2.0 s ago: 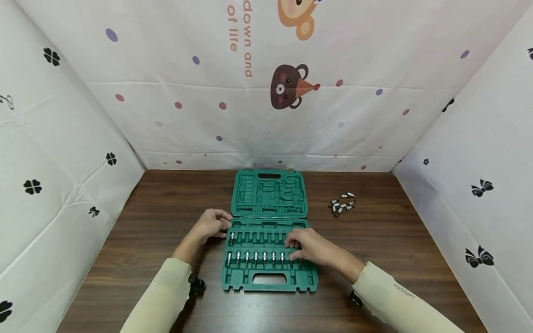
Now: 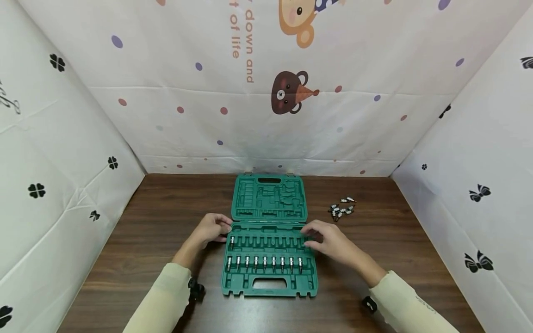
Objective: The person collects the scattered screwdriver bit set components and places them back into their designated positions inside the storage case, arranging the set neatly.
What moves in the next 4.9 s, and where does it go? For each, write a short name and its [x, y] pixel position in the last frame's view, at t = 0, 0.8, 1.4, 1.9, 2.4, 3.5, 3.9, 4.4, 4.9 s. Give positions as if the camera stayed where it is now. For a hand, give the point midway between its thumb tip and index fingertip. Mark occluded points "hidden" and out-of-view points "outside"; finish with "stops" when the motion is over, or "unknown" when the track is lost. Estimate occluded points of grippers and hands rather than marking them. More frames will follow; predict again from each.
silver socket bit: [348, 212] [348, 212] [348, 212] [349, 213] [348, 212] [348, 214] [348, 213] [340, 210] [324, 212]
right hand: [305, 241] [335, 218] [352, 216] [351, 217] [352, 216] [351, 218] [351, 216] [342, 214] [325, 215]

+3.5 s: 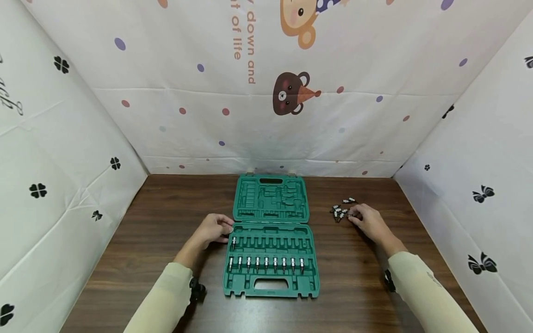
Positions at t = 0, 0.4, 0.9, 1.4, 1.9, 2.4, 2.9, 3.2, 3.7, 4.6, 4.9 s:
silver socket bit: [350, 215] [350, 214] [342, 211] [326, 213] [306, 216] [288, 217] [268, 225] [257, 230] [246, 235] [241, 240] [240, 242]
right hand: [353, 218] [353, 217] [344, 214] [326, 216] [306, 219] [287, 220] [268, 227] [256, 232] [245, 237] [239, 242] [239, 243]

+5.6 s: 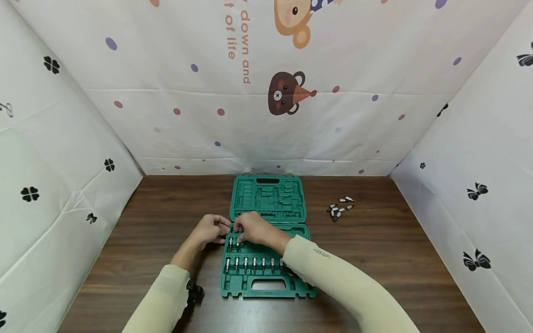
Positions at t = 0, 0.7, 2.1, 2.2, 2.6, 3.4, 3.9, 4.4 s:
right hand: [235, 240] [234, 240] [259, 233] [264, 232] [282, 226] [325, 214] [343, 208] [350, 208]

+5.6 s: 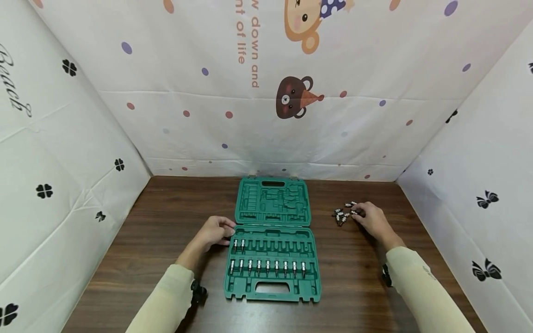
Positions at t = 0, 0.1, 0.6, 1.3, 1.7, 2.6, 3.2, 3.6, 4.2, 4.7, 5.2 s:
silver socket bit: [354, 213] [354, 213] [353, 212] [353, 209] [346, 210] [323, 213] [307, 215] [295, 219] [273, 227] [260, 235] [251, 240]
right hand: [356, 214] [356, 214] [356, 214] [356, 211] [349, 210] [324, 214] [306, 217] [294, 221] [272, 230] [258, 239] [251, 243]

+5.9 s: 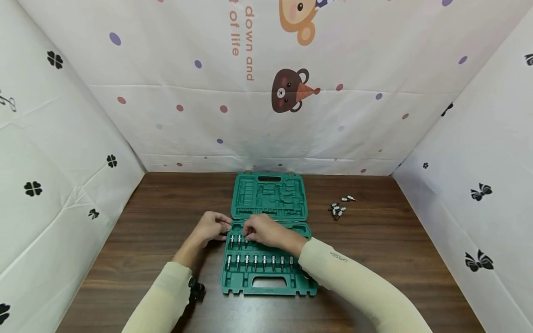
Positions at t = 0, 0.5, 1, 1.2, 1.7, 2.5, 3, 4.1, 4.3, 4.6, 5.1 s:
right hand: [245, 241] [245, 240] [244, 236] [244, 236] [244, 236] [251, 234] [264, 227] [322, 211] [331, 207] [346, 202] [355, 199]

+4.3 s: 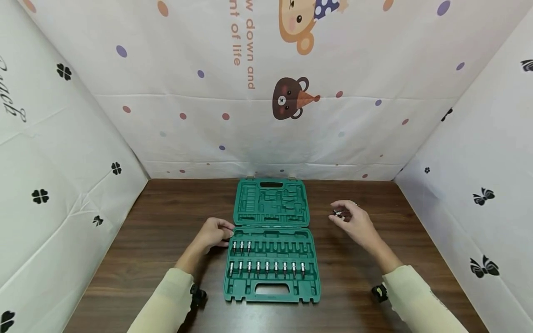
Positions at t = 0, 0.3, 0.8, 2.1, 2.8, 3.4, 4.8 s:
silver socket bit: [353, 202] [353, 202] [353, 202] [352, 202] [353, 203] [353, 204] [343, 209]
right hand: [333, 212] [347, 207] [357, 204] [356, 204] [356, 205] [357, 204] [345, 211]

